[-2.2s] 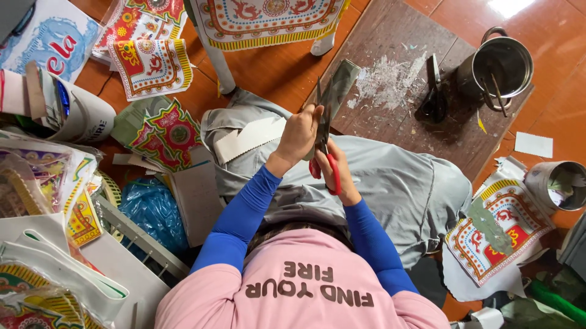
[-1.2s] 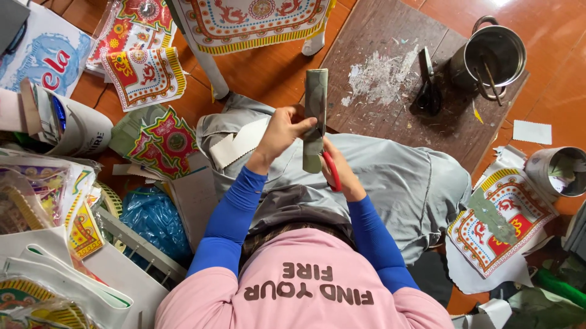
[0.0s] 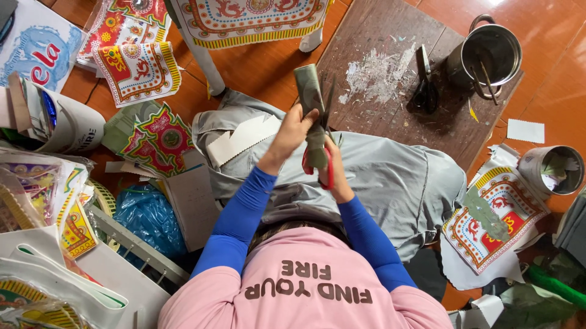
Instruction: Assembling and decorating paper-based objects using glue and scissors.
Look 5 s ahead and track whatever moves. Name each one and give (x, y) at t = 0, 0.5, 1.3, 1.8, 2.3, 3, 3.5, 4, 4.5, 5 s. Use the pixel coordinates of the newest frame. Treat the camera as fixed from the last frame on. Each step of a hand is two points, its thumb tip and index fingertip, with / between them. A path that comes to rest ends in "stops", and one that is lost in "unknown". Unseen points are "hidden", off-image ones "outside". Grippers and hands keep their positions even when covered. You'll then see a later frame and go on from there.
stack of folded green paper: (312, 114) (317, 117) (319, 121) (317, 125) (310, 130) (315, 132) (310, 136) (304, 145) (295, 155) (294, 158)
left hand: (316, 109)/(317, 113) (309, 121)/(314, 115) (317, 123)/(316, 123) (313, 125)/(314, 127) (316, 113)/(314, 106) (309, 93)/(309, 97) (313, 96)/(308, 100) (316, 100)/(309, 105) (316, 107)/(314, 104) (317, 111)/(316, 111)
right hand: (315, 145)/(313, 144) (314, 154)/(314, 151) (316, 155)/(312, 141) (316, 154)/(315, 148) (317, 156)/(308, 136) (307, 144)/(305, 148) (310, 151)/(306, 150) (313, 147)/(307, 143) (316, 150)/(314, 148) (317, 151)/(313, 148)

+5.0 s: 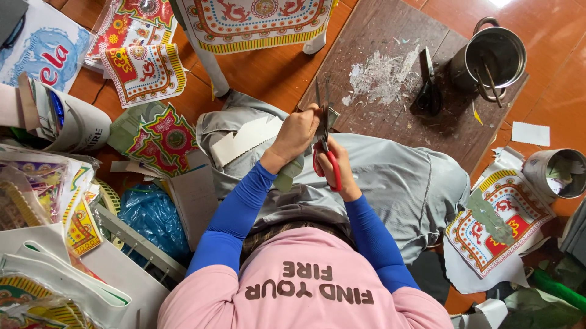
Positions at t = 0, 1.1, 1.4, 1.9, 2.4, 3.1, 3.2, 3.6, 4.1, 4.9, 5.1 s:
red-handled scissors: (326, 144) (333, 141) (328, 143) (328, 146) (330, 143) (357, 128) (361, 127) (369, 122) (408, 93) (404, 97) (404, 97)
stack of folded green paper: (296, 160) (322, 159) (304, 145) (294, 144) (292, 141) (318, 126) (322, 125) (325, 121) (295, 138) (313, 147) (311, 149)
jagged green paper offcut: hidden hidden hidden hidden hidden hidden hidden hidden (348, 118) (291, 100) (276, 103)
left hand: (319, 114)/(318, 113) (330, 125)/(328, 124) (319, 110)/(322, 107) (317, 126)/(315, 127) (319, 124)/(317, 123) (347, 113)/(346, 114) (351, 113)/(349, 114) (350, 109)/(351, 110) (301, 94)/(305, 99) (310, 113)/(323, 115) (302, 112)/(313, 114)
right hand: (318, 153)/(315, 150) (328, 140)/(323, 139) (321, 148)/(320, 149) (317, 151)/(316, 146) (324, 150)/(323, 151) (347, 137)/(347, 132) (349, 133)/(347, 130) (364, 131)/(362, 137) (405, 113)/(415, 105) (322, 132)/(316, 128) (336, 135)/(321, 142)

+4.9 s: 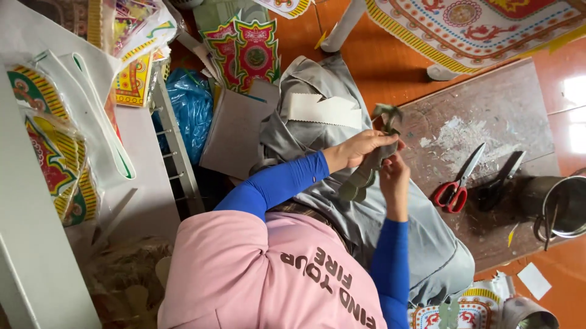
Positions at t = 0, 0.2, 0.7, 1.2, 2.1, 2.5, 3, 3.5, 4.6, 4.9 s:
red-handled scissors: (459, 183) (459, 183) (459, 183) (459, 183) (459, 183) (459, 183) (459, 183) (459, 183) (457, 200) (451, 198)
stack of folded green paper: (368, 164) (368, 165) (405, 161) (412, 165) (396, 162) (380, 156) (389, 153) (394, 166) (401, 158) (407, 148)
jagged green paper offcut: (388, 113) (377, 106) (383, 52) (256, 66) (237, 112) (230, 130) stops
pale green scalloped paper strip: hidden hidden hidden hidden hidden hidden hidden hidden (468, 170) (483, 179)
left hand: (394, 136)/(402, 147) (388, 131)/(394, 140) (369, 84)/(370, 55) (244, 67)/(243, 74) (289, 74)/(285, 74) (378, 159)/(382, 159) (386, 151)/(386, 142) (390, 160)/(391, 155) (402, 150)/(402, 151) (408, 137)/(405, 141)
right hand: (384, 159)/(381, 151) (399, 171)/(381, 166) (389, 175)/(390, 172) (399, 178)/(401, 174) (385, 178)/(386, 171) (367, 177)/(372, 170) (377, 178)/(387, 175) (395, 184)/(391, 177) (442, 207)/(457, 207) (443, 209)/(468, 207)

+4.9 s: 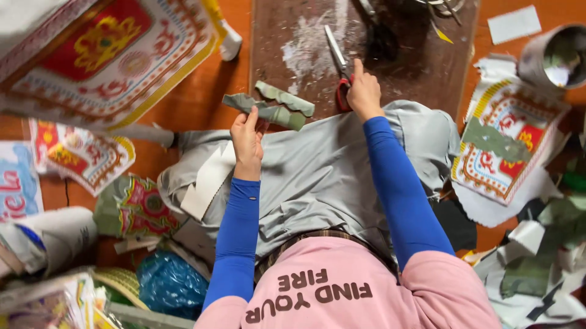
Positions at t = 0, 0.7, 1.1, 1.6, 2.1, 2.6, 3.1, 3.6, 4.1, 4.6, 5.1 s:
red-handled scissors: (342, 73) (311, 133) (268, 180) (268, 177) (263, 183) (262, 191) (270, 184) (273, 184) (275, 182) (272, 184) (273, 188)
stack of folded green paper: (264, 111) (217, 123) (242, 148) (242, 152) (232, 157) (235, 158) (241, 160) (285, 156) (274, 148) (265, 155) (275, 165)
left hand: (253, 107)/(255, 111) (217, 129)/(210, 122) (243, 152)/(236, 145) (249, 158)/(244, 152) (232, 162)/(236, 155) (241, 165)/(244, 160) (228, 160)/(231, 154) (246, 153)/(247, 153) (254, 152)/(255, 151) (249, 162)/(254, 159) (248, 164)/(249, 166)
right hand: (351, 85)/(358, 59) (312, 139)/(311, 138) (273, 186)/(264, 168) (272, 175)/(271, 175) (271, 191)/(260, 180) (269, 193)/(268, 190) (281, 187)/(275, 183) (278, 184)/(271, 172) (282, 180)/(278, 179) (276, 188)/(269, 177) (279, 187)/(274, 185)

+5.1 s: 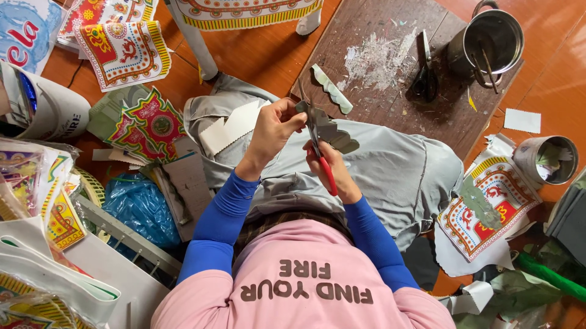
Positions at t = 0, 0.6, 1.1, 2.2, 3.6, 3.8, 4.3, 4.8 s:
red-handled scissors: (317, 146) (304, 146) (347, 153) (393, 107) stops
stack of folded green paper: (327, 128) (307, 127) (274, 95) (343, 123) (381, 152) (379, 152) (376, 154) (374, 155)
left hand: (304, 115)/(302, 118) (291, 124)/(291, 123) (258, 101)/(259, 100) (326, 97)/(330, 88) (365, 166)/(377, 142) (367, 165)/(378, 145) (367, 169)/(377, 146) (365, 171)/(378, 145)
right hand: (309, 156)/(305, 151) (300, 159)/(297, 154) (344, 158)/(334, 150) (357, 141)/(358, 136) (378, 157)/(397, 148) (377, 157)/(393, 150) (381, 155)/(391, 150) (384, 154)/(388, 151)

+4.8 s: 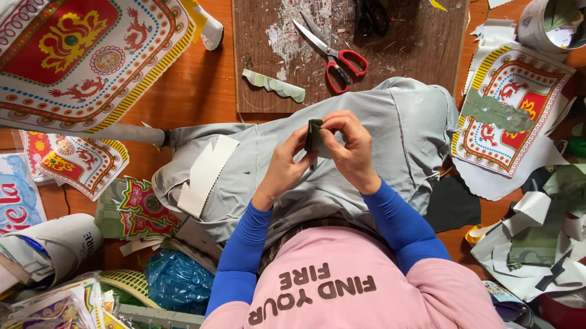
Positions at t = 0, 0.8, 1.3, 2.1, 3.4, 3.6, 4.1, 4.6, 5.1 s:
stack of folded green paper: (315, 137) (309, 138) (308, 141) (275, 114) (267, 122) (269, 125) (270, 121) (266, 124) (259, 116)
dark green scalloped paper strip: hidden hidden hidden hidden hidden hidden hidden (271, 97) (315, 63)
left hand: (317, 155)/(315, 124) (317, 148)/(314, 123) (302, 126)/(304, 112) (253, 108)/(279, 97) (272, 132)/(274, 114) (272, 132)/(278, 116) (274, 128)/(280, 113) (267, 126)/(274, 116) (254, 117)/(259, 105)
right hand: (323, 132)/(324, 128) (318, 133)/(320, 131) (314, 134)/(316, 122) (398, 298)/(348, 299) (290, 138)/(295, 138) (295, 129)/(299, 127) (289, 136)/(295, 133) (293, 125)/(300, 122) (288, 108)/(285, 89)

